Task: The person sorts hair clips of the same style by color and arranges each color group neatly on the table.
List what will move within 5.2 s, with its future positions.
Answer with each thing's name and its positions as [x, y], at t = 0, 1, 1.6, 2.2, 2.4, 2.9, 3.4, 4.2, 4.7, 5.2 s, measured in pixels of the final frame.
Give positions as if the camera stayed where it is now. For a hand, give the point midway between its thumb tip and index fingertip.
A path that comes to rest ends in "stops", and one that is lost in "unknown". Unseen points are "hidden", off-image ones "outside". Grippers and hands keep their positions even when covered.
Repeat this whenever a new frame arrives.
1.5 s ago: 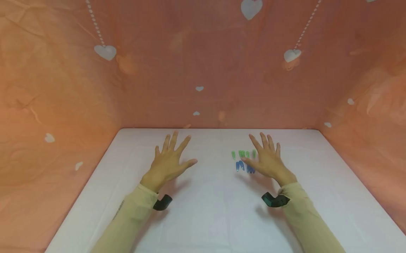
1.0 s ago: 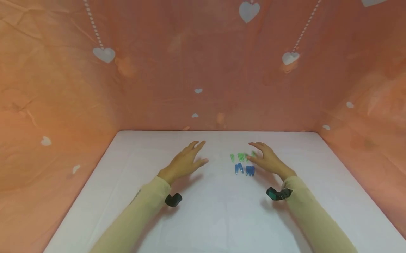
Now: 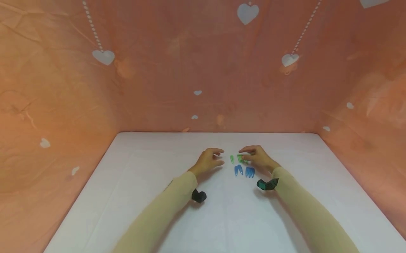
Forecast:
green hair clip: [232, 160] [232, 159] [232, 159] [233, 160] [233, 158] [227, 156] [220, 152] [190, 150] [179, 158] [177, 159]
left hand: [222, 158] [231, 158] [232, 159] [232, 159] [232, 158] [226, 155] [218, 152] [188, 151] [176, 160] [174, 160]

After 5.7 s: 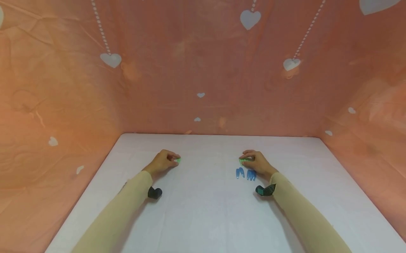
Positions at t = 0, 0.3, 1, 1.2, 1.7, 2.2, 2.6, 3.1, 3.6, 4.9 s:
green hair clip: [240, 161] [240, 161] [240, 161] [240, 161] [238, 161] [236, 158] [225, 154] [213, 155] [204, 156] [185, 160]
right hand: [239, 161] [239, 161] [238, 161] [236, 161] [235, 161] [233, 158] [223, 153] [211, 155] [202, 157] [183, 160]

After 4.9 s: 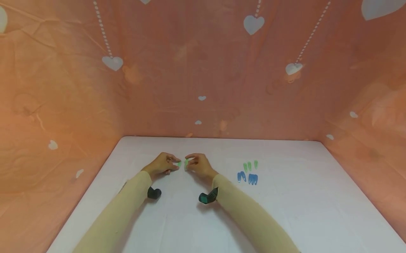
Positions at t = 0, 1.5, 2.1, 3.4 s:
right hand: [184, 163] [180, 165] [180, 162] [214, 157]

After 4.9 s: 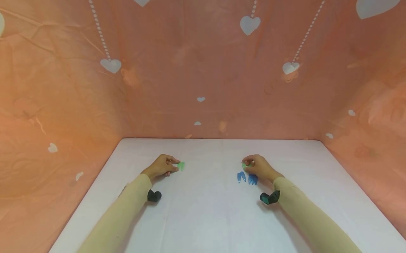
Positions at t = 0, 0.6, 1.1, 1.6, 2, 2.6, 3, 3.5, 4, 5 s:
green hair clip: [244, 167] [239, 161] [230, 159] [217, 161] [205, 165] [190, 165] [188, 164] stops
right hand: [241, 166] [238, 160] [228, 158] [214, 162] [202, 166] [188, 166] [185, 165] stops

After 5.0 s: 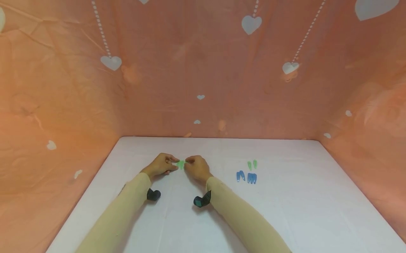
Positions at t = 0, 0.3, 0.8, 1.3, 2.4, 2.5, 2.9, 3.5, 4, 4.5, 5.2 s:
green hair clip: [250, 165] [250, 165] [250, 165] [250, 165] [250, 165] [250, 165] [250, 165] [250, 164] [246, 161] [231, 156] [207, 160]
right hand: [183, 163] [183, 162] [190, 157] [204, 155] [232, 155] [234, 154] [243, 153] [247, 164] [245, 161] [228, 156] [204, 163]

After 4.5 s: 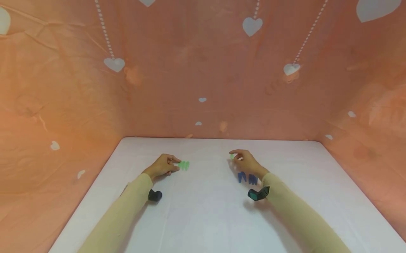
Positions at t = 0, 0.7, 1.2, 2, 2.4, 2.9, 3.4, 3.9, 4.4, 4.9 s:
green hair clip: [232, 157] [208, 161] [198, 163] [193, 165] stops
right hand: [229, 156] [205, 163] [194, 165] [189, 165] [189, 166] [188, 167] [189, 167] [189, 167] [189, 164] [194, 159]

